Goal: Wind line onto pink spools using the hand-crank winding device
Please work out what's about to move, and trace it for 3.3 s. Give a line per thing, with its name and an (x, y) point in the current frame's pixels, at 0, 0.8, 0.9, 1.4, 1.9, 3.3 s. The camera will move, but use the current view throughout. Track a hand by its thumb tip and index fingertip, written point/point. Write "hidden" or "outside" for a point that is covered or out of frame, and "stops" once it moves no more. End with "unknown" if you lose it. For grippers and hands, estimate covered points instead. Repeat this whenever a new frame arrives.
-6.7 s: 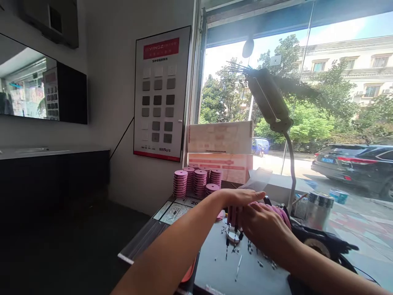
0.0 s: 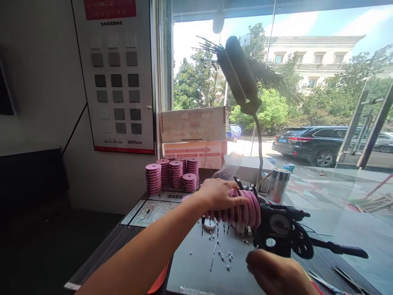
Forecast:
left hand: (253, 201)/(238, 191) (247, 191)/(232, 198) (246, 192)/(231, 198) (246, 191)/(236, 196) (246, 192)/(237, 195) (243, 187)/(233, 195)
right hand: (250, 264)/(249, 275) (250, 213)/(246, 217) (248, 213)/(246, 217) (248, 210)/(246, 219) (247, 212)/(247, 220) (235, 258)/(226, 264)

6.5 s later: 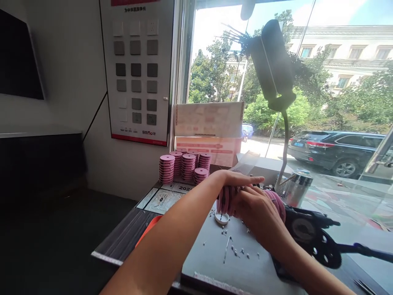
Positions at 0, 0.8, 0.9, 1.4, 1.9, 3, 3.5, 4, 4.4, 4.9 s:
left hand: (268, 180)/(254, 192) (267, 186)/(253, 193) (268, 188)/(253, 193) (267, 187)/(252, 196) (267, 185)/(253, 196) (268, 186)/(253, 195) stops
right hand: (237, 205)/(237, 214) (257, 258)/(249, 262) (258, 245)/(256, 252) (252, 202)/(249, 208) (252, 203)/(247, 206) (252, 210)/(250, 218) (251, 247)/(245, 248) (246, 247)/(243, 259) (270, 209)/(272, 219) (265, 203)/(270, 215)

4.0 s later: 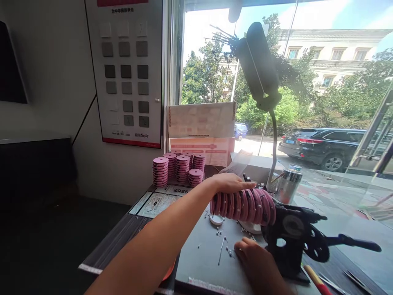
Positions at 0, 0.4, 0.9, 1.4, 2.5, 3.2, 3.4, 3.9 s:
right hand: (241, 248)/(238, 260) (260, 209)/(263, 219) (255, 204)/(260, 216) (253, 210)/(253, 217) (253, 213)/(257, 223) (235, 252)/(231, 256) (237, 251)/(232, 258) (248, 200)/(248, 207)

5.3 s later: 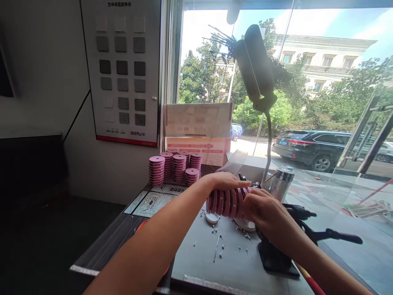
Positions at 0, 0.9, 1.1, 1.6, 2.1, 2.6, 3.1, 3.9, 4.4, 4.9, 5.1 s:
left hand: (255, 185)/(239, 194) (254, 185)/(238, 193) (255, 184)/(239, 194) (254, 185)/(241, 193) (253, 186)/(241, 192) (254, 186)/(240, 192) (254, 185)/(239, 194) (257, 191)/(242, 194) (251, 189)/(243, 190) stops
right hand: (247, 208)/(250, 216) (229, 238)/(230, 247) (233, 204)/(231, 210) (230, 204)/(234, 213) (229, 205)/(232, 215) (230, 205)/(234, 215) (227, 243)/(223, 253) (244, 204)/(241, 207) (277, 207)/(271, 207) (217, 202)/(214, 210) (216, 202)/(215, 212)

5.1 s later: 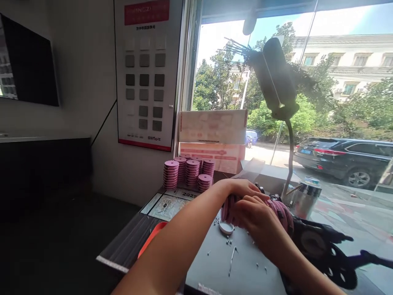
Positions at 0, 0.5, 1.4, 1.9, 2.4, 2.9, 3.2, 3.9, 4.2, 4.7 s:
row of pink spools on winder spindle: (257, 213) (260, 214) (261, 217) (263, 221) (260, 216) (256, 211) (255, 211) (254, 212) (255, 212) (263, 217)
left hand: (271, 201)/(261, 204) (274, 201)/(260, 201) (273, 203)/(261, 203) (289, 207)/(260, 204) (288, 201)/(259, 194) (288, 197)/(260, 200) (289, 196)/(259, 200) (286, 196)/(259, 202) (286, 196)/(258, 202) (305, 203)/(273, 200)
right hand: (234, 209)/(233, 219) (235, 215)/(238, 226) (233, 214)/(235, 224) (242, 248)/(236, 245) (245, 256)/(236, 258) (286, 221)/(282, 228) (286, 223)/(286, 231) (288, 224)/(288, 235) (289, 227)/(289, 237) (247, 248)/(238, 243)

